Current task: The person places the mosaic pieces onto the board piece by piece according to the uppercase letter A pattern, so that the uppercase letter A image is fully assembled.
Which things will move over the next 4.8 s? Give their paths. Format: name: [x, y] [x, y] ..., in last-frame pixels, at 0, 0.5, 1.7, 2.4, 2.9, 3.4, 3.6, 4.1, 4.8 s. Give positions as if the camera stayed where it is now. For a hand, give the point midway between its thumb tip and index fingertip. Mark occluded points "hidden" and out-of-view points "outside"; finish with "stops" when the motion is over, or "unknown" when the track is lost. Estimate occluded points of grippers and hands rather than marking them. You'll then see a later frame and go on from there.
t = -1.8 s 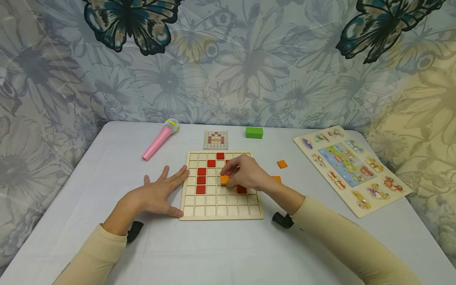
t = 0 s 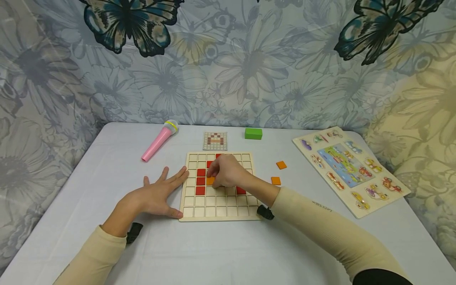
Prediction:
orange square mosaic tile: [281, 165] [281, 165] hidden [282, 165] [282, 165] [280, 164] [279, 164] [268, 164] [242, 171]
right hand: [216, 184] [217, 183] [266, 163] [286, 166] [288, 167] [286, 166] [285, 166] [273, 166] [247, 172]

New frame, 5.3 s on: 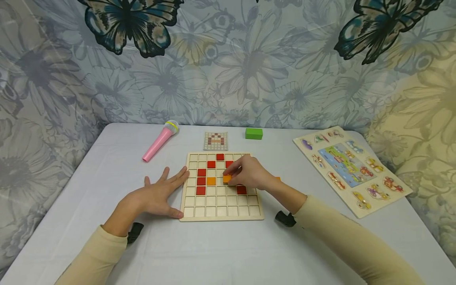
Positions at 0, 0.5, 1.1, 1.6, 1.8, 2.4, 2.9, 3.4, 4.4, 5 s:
right hand: [232, 181] [227, 183] [227, 184] [228, 183] [229, 181] [252, 176] [275, 176] [283, 180] [283, 180] [275, 179]

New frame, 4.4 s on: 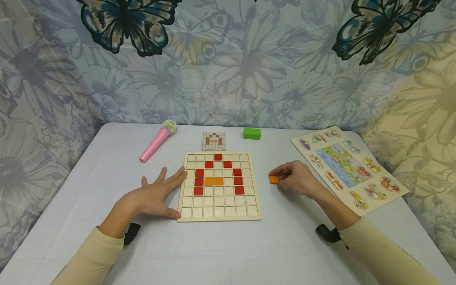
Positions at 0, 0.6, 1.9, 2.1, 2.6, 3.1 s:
orange square mosaic tile: [274, 180] [267, 177] [232, 180] [230, 180] stops
right hand: [281, 180] [273, 179] [239, 181] [237, 182] stops

